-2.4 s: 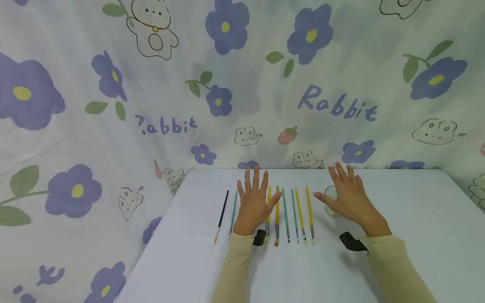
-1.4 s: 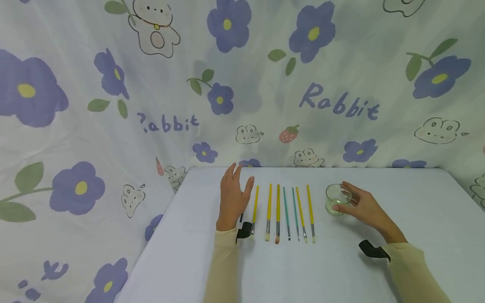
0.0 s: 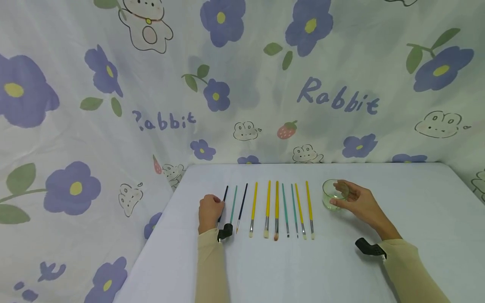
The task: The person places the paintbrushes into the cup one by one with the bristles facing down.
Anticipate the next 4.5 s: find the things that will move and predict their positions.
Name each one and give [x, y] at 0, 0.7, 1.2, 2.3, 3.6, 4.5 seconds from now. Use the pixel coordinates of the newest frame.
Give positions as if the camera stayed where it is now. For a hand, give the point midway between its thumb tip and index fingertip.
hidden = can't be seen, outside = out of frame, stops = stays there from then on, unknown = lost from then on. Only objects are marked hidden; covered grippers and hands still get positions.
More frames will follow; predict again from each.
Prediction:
dark blue paintbrush: [222, 207] [221, 207] [225, 198] [251, 182] [290, 171] [310, 172]
left hand: [213, 205] [214, 205] [216, 191] [238, 178] [278, 166] [299, 167]

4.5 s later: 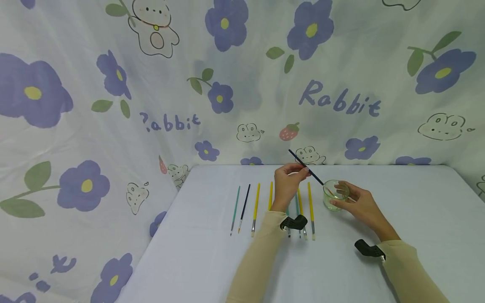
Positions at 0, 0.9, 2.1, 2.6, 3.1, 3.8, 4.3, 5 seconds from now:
dark blue paintbrush: [311, 173] [318, 177] [326, 176] stops
left hand: [301, 168] [311, 175] [300, 177] [263, 175] [234, 184] [228, 203] [226, 206] [221, 200]

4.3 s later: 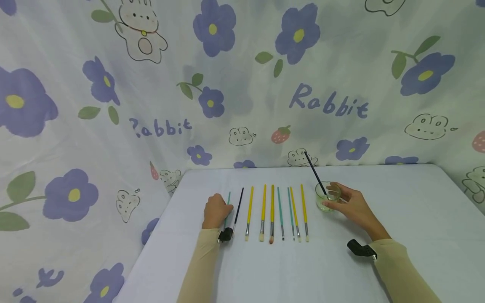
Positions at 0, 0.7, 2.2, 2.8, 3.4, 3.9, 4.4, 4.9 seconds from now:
teal paintbrush: [227, 214] [223, 212] [254, 184] [271, 179] [283, 174] [295, 175] [302, 177] [308, 181]
left hand: [219, 210] [214, 204] [239, 180] [256, 175] [270, 171] [282, 170] [290, 173] [296, 177]

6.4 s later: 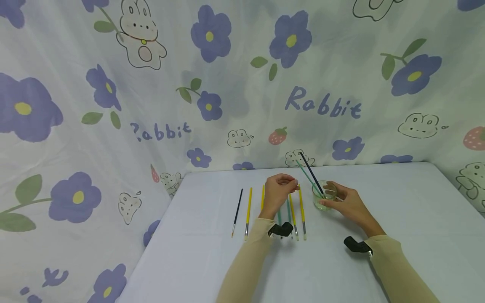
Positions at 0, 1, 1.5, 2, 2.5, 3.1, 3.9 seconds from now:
dark blue paintbrush: [237, 212] [237, 212] [237, 212] [237, 212] [237, 211] [236, 213] [248, 198]
left hand: [290, 181] [233, 184] [227, 195] [230, 204] [231, 209] [229, 213] [238, 194]

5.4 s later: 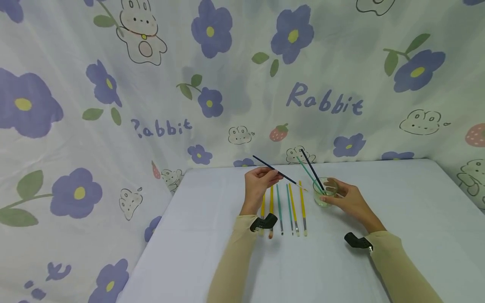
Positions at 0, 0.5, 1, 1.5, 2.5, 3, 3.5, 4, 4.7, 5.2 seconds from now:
dark blue paintbrush: [280, 173] [285, 170] [294, 170] [300, 173] [306, 179] [311, 177] stops
left hand: [269, 171] [274, 168] [283, 167] [290, 171] [298, 177] [296, 178] [268, 176] [242, 183] [239, 201] [239, 206]

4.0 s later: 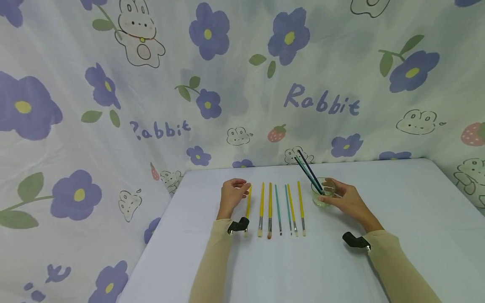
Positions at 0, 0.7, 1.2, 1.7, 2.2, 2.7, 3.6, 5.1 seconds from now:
yellow paintbrush: [248, 209] [248, 209] [246, 211] [244, 214] [242, 208] [246, 199] [257, 187] [289, 172]
left hand: [240, 184] [238, 201] [238, 207] [236, 209] [230, 199] [232, 192] [244, 182] [277, 167]

